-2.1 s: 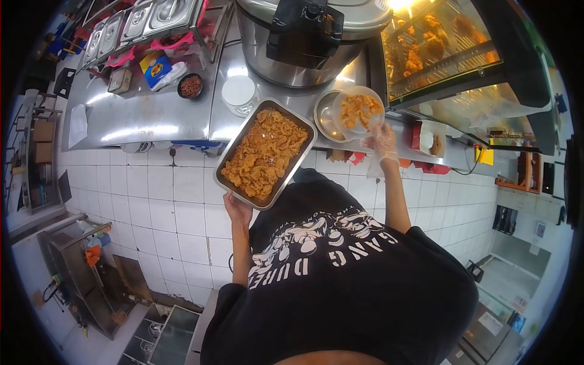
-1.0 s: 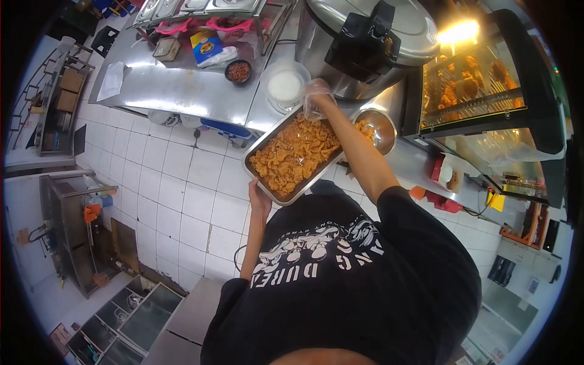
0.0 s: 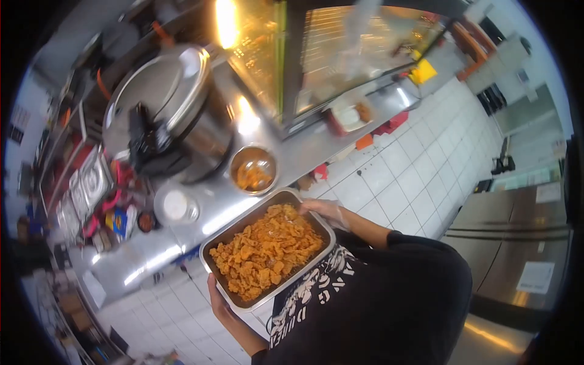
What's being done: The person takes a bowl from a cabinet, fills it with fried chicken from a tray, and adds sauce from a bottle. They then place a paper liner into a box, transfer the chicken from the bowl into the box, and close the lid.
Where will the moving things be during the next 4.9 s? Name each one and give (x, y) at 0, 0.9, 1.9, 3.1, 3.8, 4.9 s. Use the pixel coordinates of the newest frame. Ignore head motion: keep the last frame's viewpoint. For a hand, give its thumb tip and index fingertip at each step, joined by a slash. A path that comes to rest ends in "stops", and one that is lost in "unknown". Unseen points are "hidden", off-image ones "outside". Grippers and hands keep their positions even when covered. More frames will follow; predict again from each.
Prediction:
steel tray full of flat fried chicken strips: (267, 250) (458, 42) (435, 17) (464, 55) (412, 24) (412, 24)
steel tray of small fried chicken bites: hidden (391, 16) (391, 16) (391, 16) (391, 16) (411, 25)
left hand: (207, 273)/(217, 265) (388, 118)/(388, 121) (411, 50)/(406, 51) (447, 60)/(434, 53) (419, 75)/(415, 77) (412, 78)/(410, 79)
right hand: (302, 210)/(297, 210) (471, 60)/(464, 57) (415, 16)/(414, 19) (478, 76)/(468, 72) (432, 42)/(426, 45) (434, 26)/(431, 24)

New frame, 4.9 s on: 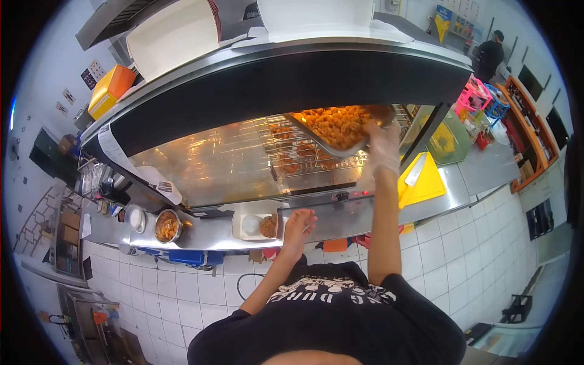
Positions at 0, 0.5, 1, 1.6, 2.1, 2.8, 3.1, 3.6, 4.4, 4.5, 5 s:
steel tray of small fried chicken bites: (339, 126) (362, 217) (291, 263) (197, 271) (196, 267) (166, 275) (152, 267) (141, 280) (129, 263) stops
left hand: (304, 212)/(307, 212) (284, 220)/(301, 215) (242, 290)/(257, 278) (173, 296)/(176, 280) (173, 288)/(178, 275) (140, 295)/(147, 288) (132, 289)/(137, 282) (124, 299)/(128, 293) (113, 279)/(117, 273) stops
right hand: (372, 126)/(387, 120) (431, 211)/(421, 197) (286, 282)/(262, 253) (179, 292)/(162, 281) (183, 269)/(176, 263) (138, 256)/(133, 252) (120, 240)/(119, 233) (133, 218)/(131, 213) (131, 216)/(135, 214) (132, 215)/(136, 213) (131, 219)/(133, 217)

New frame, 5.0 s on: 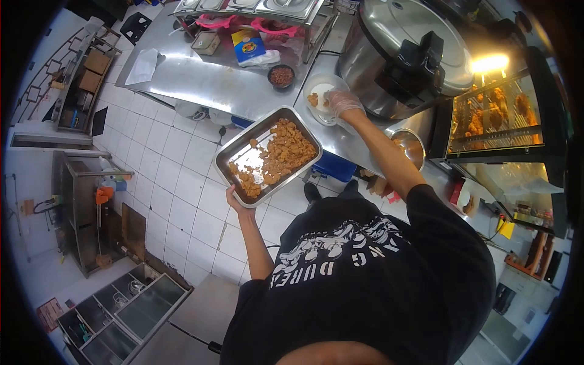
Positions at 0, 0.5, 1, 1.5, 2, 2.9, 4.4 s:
left hand: (232, 185)/(241, 173) (234, 180)/(243, 168) (236, 181)/(246, 169) (236, 183)/(247, 171) stops
right hand: (330, 100)/(330, 97) (316, 92)/(318, 89) (341, 108)/(342, 111) (289, 134)/(290, 129) (258, 151)/(259, 147) (262, 163)/(264, 157) (347, 118)/(352, 121)

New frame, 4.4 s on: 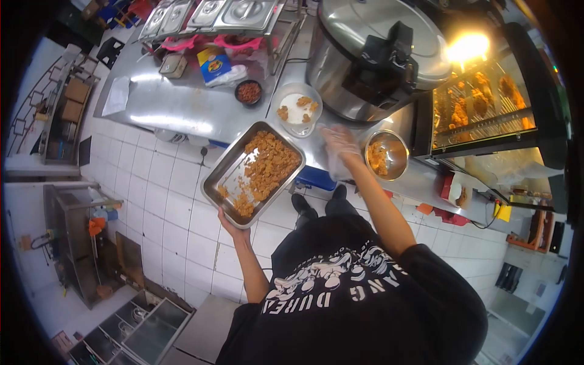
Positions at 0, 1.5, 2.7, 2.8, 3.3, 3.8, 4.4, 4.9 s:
steel tray full of flat fried chicken strips: hidden hidden hidden hidden hidden (546, 211) (543, 200) (540, 192)
steel tray of small fried chicken bites: (253, 173) (261, 168) (229, 180) (222, 186) (252, 202) (474, 262) (545, 212) (546, 189)
clear round plastic container: (297, 108) (422, 190) (307, 117) (299, 109) stops
left hand: (219, 208)/(228, 196) (242, 206)/(244, 193) (196, 214)/(204, 201) (191, 223)/(198, 207) (214, 238)/(216, 216) (472, 219)/(469, 220) (520, 212)/(522, 207) (544, 201)/(548, 196)
right hand: (319, 128)/(326, 130) (436, 209)/(429, 203) (323, 133)/(319, 133) (311, 121)/(309, 123) (363, 188)/(352, 181) (479, 286)/(473, 278) (544, 223)/(539, 213) (532, 197)/(533, 193)

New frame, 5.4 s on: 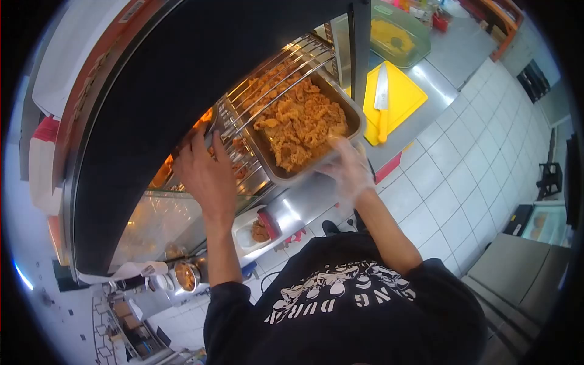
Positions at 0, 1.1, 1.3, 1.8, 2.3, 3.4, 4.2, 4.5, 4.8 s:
steel tray full of flat fried chicken strips: (297, 120) (237, 89) hidden hidden hidden hidden hidden hidden hidden
steel tray of small fried chicken bites: (187, 139) (169, 170) (169, 170) hidden hidden hidden hidden hidden hidden
food warmer's sliding glass door: (160, 224) (168, 223) (173, 219) (252, 154) hidden hidden hidden hidden hidden
left hand: (216, 135)/(204, 124) (225, 207)/(195, 202) (246, 191)/(209, 188) (349, 129)/(316, 110) (421, 89)/(408, 78) (560, 130)/(559, 129) (566, 178)/(565, 178) (547, 202)/(544, 204) (529, 228)/(531, 227)
right hand: (339, 148)/(345, 136) (270, 113)/(271, 89) (323, 164)/(317, 159) (395, 184)/(395, 179) (473, 217)/(469, 219) unknown

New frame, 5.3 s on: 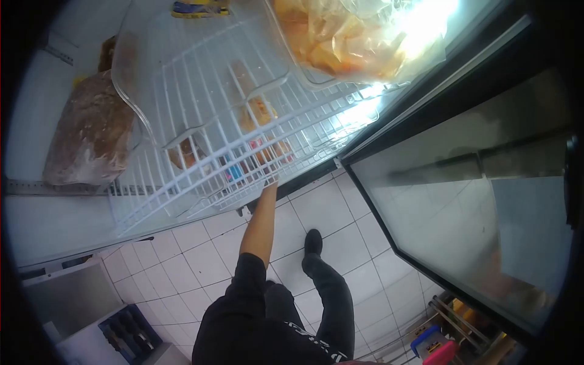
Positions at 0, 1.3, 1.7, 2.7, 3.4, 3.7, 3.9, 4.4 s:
glass fridge door: (474, 201) outside outside hidden hidden hidden hidden hidden
orange sauce bottle with pink cap: (263, 151) outside (506, 352) hidden (566, 153) hidden hidden hidden
left hand: (278, 156)/(260, 152) outside (485, 355)/(511, 342) (525, 151)/(519, 147) (553, 112)/(552, 110) (547, 97)/(546, 97) (544, 86)/(542, 86) unknown
right hand: (508, 325)/(514, 322) outside (505, 331)/(502, 323) (566, 216)/(564, 211) (567, 160)/(564, 158) unknown

